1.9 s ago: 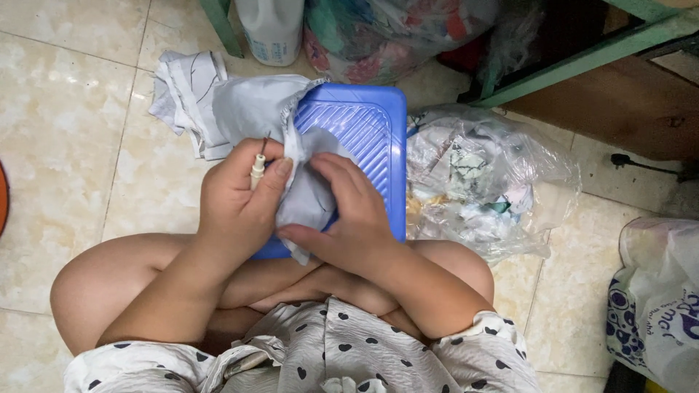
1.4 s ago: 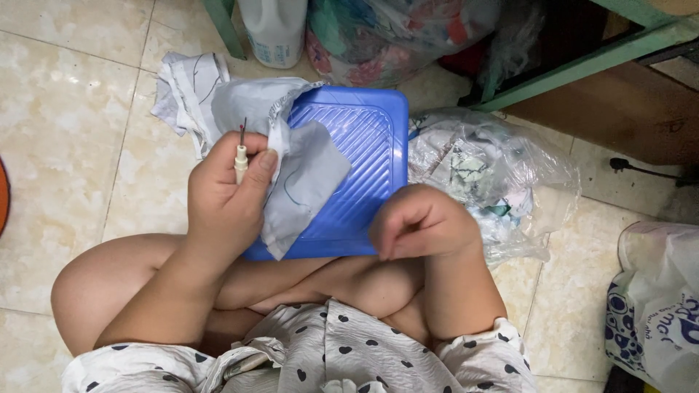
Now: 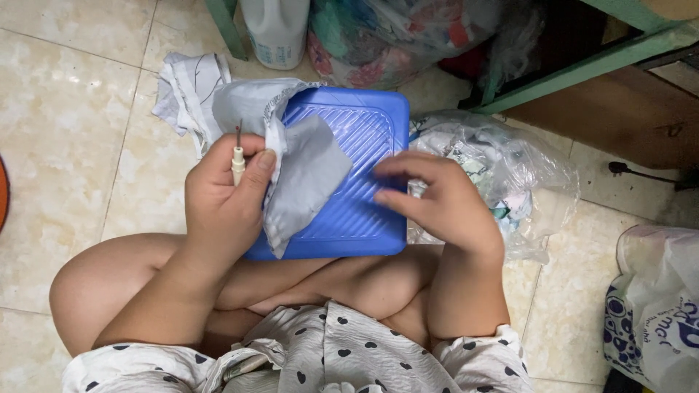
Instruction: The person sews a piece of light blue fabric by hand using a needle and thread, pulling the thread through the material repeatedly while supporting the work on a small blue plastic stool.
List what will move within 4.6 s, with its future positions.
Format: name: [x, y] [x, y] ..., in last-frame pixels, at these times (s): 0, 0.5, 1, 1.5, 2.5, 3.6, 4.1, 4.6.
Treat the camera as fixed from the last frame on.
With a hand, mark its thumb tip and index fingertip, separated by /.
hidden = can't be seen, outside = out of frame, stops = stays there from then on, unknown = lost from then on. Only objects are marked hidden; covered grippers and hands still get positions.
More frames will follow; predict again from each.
light blue fabric piece: [286, 151] [292, 132] [327, 149] [328, 153] stops
white-handled seam ripper: [238, 158] [269, 175] [273, 177] [305, 198] [318, 207] stops
left hand: [263, 150]/[271, 153] [293, 169]/[297, 171] [297, 168]/[304, 159] [309, 193]/[317, 187] [311, 217]/[327, 201] [312, 214]/[327, 202] [318, 211]/[331, 203] [318, 209]/[330, 199]
right hand: [382, 194]/[384, 181] [292, 227]/[310, 193] [383, 172]/[373, 157] [371, 177]/[364, 162] [356, 211]/[351, 187] stops

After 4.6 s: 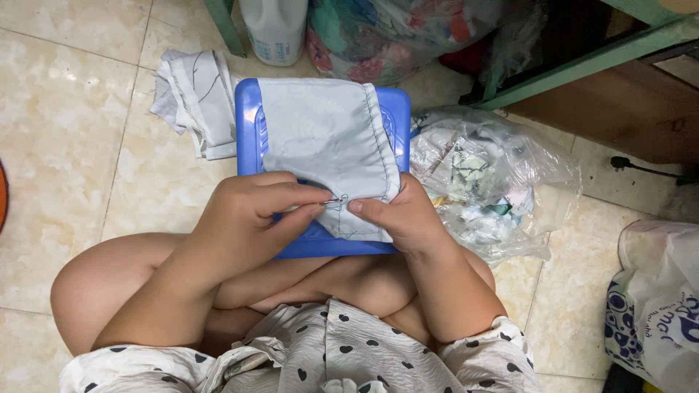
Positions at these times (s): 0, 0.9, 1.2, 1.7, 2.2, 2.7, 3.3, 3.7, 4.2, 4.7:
white-handled seam ripper: [312, 204] [232, 168] [307, 202] [310, 204] [308, 205] [308, 204] [248, 195] [309, 206] [302, 206] [298, 201]
left hand: [316, 207]/[328, 197] [241, 179]/[248, 163] [309, 207]/[323, 196] [317, 207]/[328, 197] [309, 209]/[325, 197] [316, 207]/[329, 199] [279, 192]/[284, 175] [313, 205]/[333, 199] [320, 202]/[339, 194] [315, 198]/[329, 192]
right hand: [351, 205]/[346, 184] [347, 201]/[344, 179] [356, 199]/[354, 178] [353, 202]/[350, 184] [357, 200]/[353, 184] [351, 207]/[348, 186] [347, 204]/[349, 178] [353, 205]/[354, 178] [350, 203]/[350, 184] [357, 207]/[356, 204]

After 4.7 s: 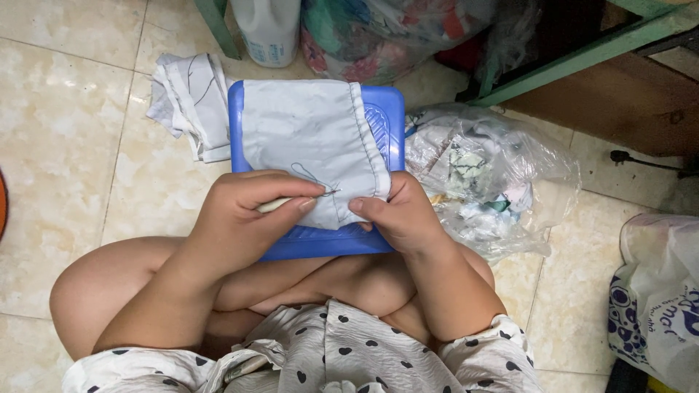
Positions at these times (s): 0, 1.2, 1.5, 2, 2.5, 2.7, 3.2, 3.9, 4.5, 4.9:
white-handled seam ripper: [291, 200] [290, 205] [292, 204] [212, 147] [293, 205] [295, 207] [240, 199] [295, 206] [273, 208] [297, 211]
left hand: [308, 197]/[321, 190] [303, 202]/[319, 196] [304, 201]/[322, 195] [236, 156]/[237, 137] [306, 202]/[324, 195] [310, 203]/[328, 196] [272, 190]/[278, 174] [305, 204]/[324, 196] [298, 201]/[304, 192] [302, 207]/[319, 202]

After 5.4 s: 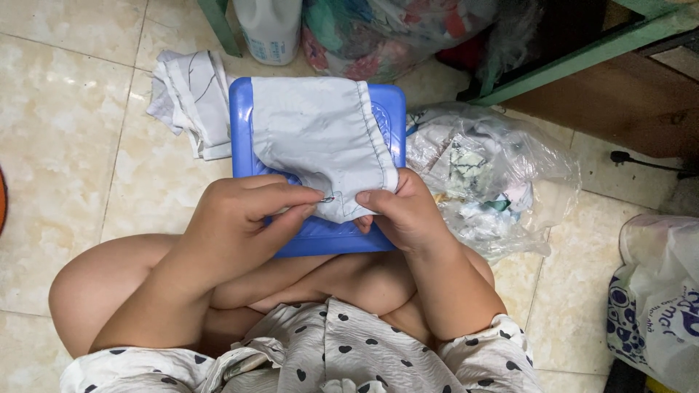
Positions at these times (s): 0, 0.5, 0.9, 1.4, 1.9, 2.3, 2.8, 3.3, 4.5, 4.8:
white-handled seam ripper: [299, 205] [298, 205] [303, 207] [271, 208] [294, 212] [299, 206] [302, 205] [193, 148] [303, 206] [192, 166]
left hand: [305, 201]/[325, 198] [305, 202]/[326, 198] [309, 204]/[330, 199] [295, 206]/[302, 198] [306, 209]/[322, 200] [309, 202]/[327, 198] [311, 202]/[330, 197] [203, 158]/[204, 141] [311, 209]/[325, 199] [222, 183]/[217, 167]
right hand: [356, 199]/[355, 202] [355, 199]/[353, 201] [350, 204]/[347, 203] [337, 210]/[344, 216] [345, 203]/[350, 203] [348, 200]/[352, 200] [348, 200]/[352, 201] [342, 200]/[355, 213] stops

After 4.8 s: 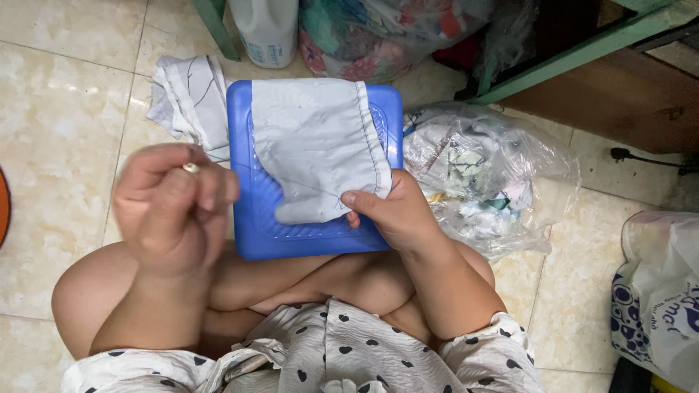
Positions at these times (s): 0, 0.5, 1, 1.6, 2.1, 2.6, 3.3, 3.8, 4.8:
white-handled seam ripper: [191, 168] [300, 207] [211, 151] [302, 209] [299, 210] [201, 148] [302, 212] stops
left hand: [221, 185]/[216, 169] [305, 210]/[321, 199] [234, 162]/[238, 146] [305, 211]/[321, 202] [305, 211]/[320, 201] [214, 159]/[216, 140] [305, 215]/[321, 206] stops

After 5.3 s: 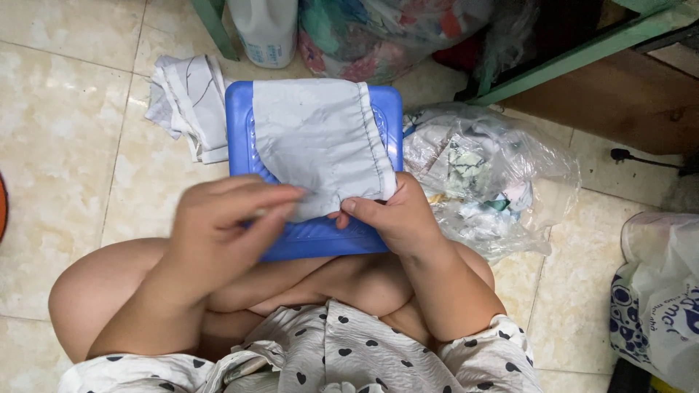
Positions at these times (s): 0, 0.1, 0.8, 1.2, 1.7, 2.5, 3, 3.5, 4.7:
white-handled seam ripper: [262, 213] [303, 213] [264, 212] [310, 216] [312, 214] [188, 162] [319, 211] [327, 200] [323, 199]
left hand: [286, 205]/[298, 193] [299, 214]/[316, 203] [287, 201]/[293, 188] [300, 217]/[316, 207] [302, 218]/[320, 208] [191, 174]/[194, 159] [302, 220]/[319, 205] [311, 214]/[325, 197] [307, 205]/[314, 190]
right hand: [341, 205]/[341, 215] [341, 205]/[343, 215] [339, 207]/[341, 217] [343, 203]/[337, 213] [343, 203]/[340, 218] [343, 204]/[341, 216] [345, 203]/[337, 214] [349, 199]/[340, 208] [349, 192]/[339, 204]

